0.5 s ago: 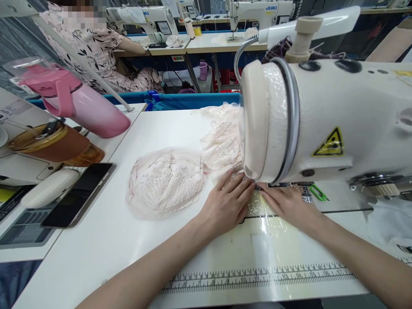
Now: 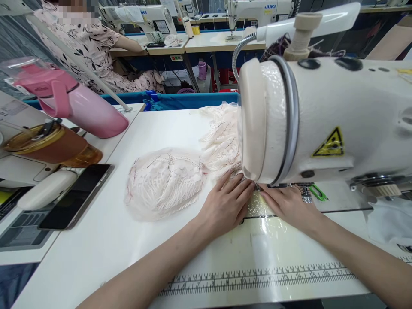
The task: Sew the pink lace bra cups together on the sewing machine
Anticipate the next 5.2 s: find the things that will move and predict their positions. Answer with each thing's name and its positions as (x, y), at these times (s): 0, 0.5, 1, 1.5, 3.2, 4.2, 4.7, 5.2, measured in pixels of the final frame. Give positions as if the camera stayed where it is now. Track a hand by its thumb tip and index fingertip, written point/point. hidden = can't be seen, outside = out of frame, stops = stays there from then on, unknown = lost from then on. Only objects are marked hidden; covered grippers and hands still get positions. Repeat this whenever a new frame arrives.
pink lace bra cup: (165, 182) (165, 182) (165, 182) (165, 182) (253, 219) (250, 210) (250, 208) (241, 205)
left hand: (249, 200)/(255, 188) (249, 201)/(255, 188) (249, 201)/(255, 188) (247, 200)/(255, 185) (255, 226)/(262, 211) (255, 199)/(257, 190) (256, 199)/(262, 185) (229, 236)/(239, 225)
right hand: (272, 202)/(256, 193) (271, 195)/(259, 192) (269, 195)/(259, 189) (271, 196)/(260, 191) (281, 201)/(266, 206) unknown

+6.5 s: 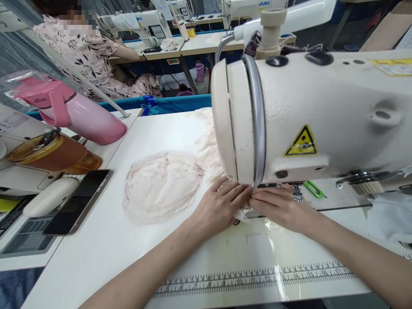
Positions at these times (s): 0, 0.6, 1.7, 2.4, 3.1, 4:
pink lace bra cup: (239, 196) (243, 198) (237, 190) (235, 188) (237, 187) (235, 184)
right hand: (263, 201)/(250, 205) (267, 197)/(254, 201) (263, 198)/(249, 197) (257, 200)/(246, 201) (264, 198)/(254, 195) (267, 193)/(253, 188)

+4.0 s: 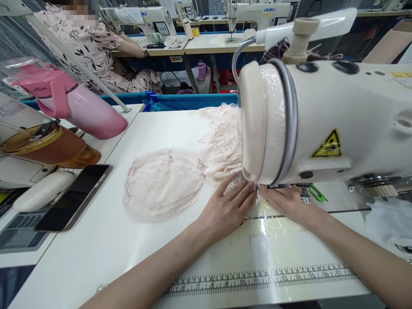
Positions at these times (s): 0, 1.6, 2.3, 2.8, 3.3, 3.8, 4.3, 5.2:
pink lace bra cup: (239, 184) (243, 198) (240, 201) (243, 199) (246, 197) (245, 194) (241, 189) (237, 182)
left hand: (246, 204)/(256, 194) (251, 217)/(256, 199) (237, 206)/(250, 191) (239, 210)/(249, 191) (247, 210)/(249, 192) (249, 209)/(257, 196) (245, 203)/(248, 201) (244, 200)/(254, 191)
right hand: (271, 194)/(257, 189) (260, 219)/(255, 223) (254, 219)/(250, 221) (262, 210)/(256, 216) (270, 202)/(263, 208) (269, 198)/(266, 198) (265, 202)/(255, 205) (268, 192)/(256, 196)

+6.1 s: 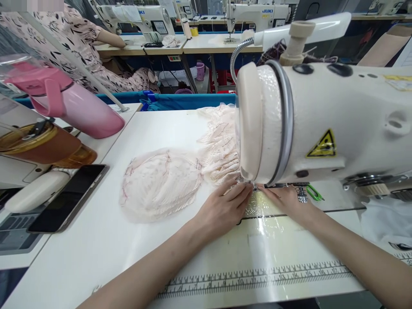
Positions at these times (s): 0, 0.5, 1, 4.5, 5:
pink lace bra cup: (161, 184) (161, 184) (161, 184) (246, 222) (247, 219)
left hand: (247, 202)/(253, 193) (244, 201)/(251, 188) (244, 199)/(251, 186) (259, 204)/(258, 191) (258, 204)/(259, 190)
right hand: (269, 195)/(257, 184) (261, 202)/(253, 186) (261, 202)/(251, 185) (263, 205)/(258, 187) (273, 191)/(259, 187)

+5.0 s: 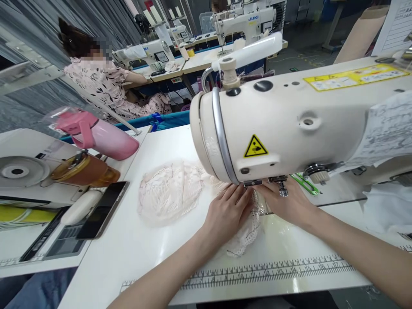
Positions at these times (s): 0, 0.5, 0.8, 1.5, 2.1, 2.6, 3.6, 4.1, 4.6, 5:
pink lace bra cup: (245, 218) (240, 209) (237, 201) (239, 201) (240, 202) (241, 200) (238, 197) (240, 198) (240, 195) (238, 194)
left hand: (252, 203)/(252, 189) (253, 259)/(250, 241) (230, 220)/(231, 223) (244, 210)/(246, 217) (241, 212)/(250, 211) (243, 211)/(255, 203) (230, 207)/(241, 201) (239, 206)/(248, 191) (242, 207)/(250, 190) (243, 205)/(251, 193)
right hand: (267, 190)/(254, 187) (269, 203)/(262, 211) (263, 209)/(256, 211) unknown

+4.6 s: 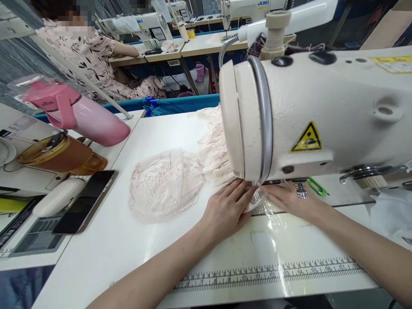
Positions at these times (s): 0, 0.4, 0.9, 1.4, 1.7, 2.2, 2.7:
left hand: (248, 205)/(257, 188) (250, 203)/(259, 191) (243, 199)/(250, 199) (242, 201)/(252, 191) stops
right hand: (272, 191)/(255, 189) (271, 191)/(256, 187) (267, 195)/(253, 188) (261, 200)/(254, 198) (262, 198)/(253, 202) unknown

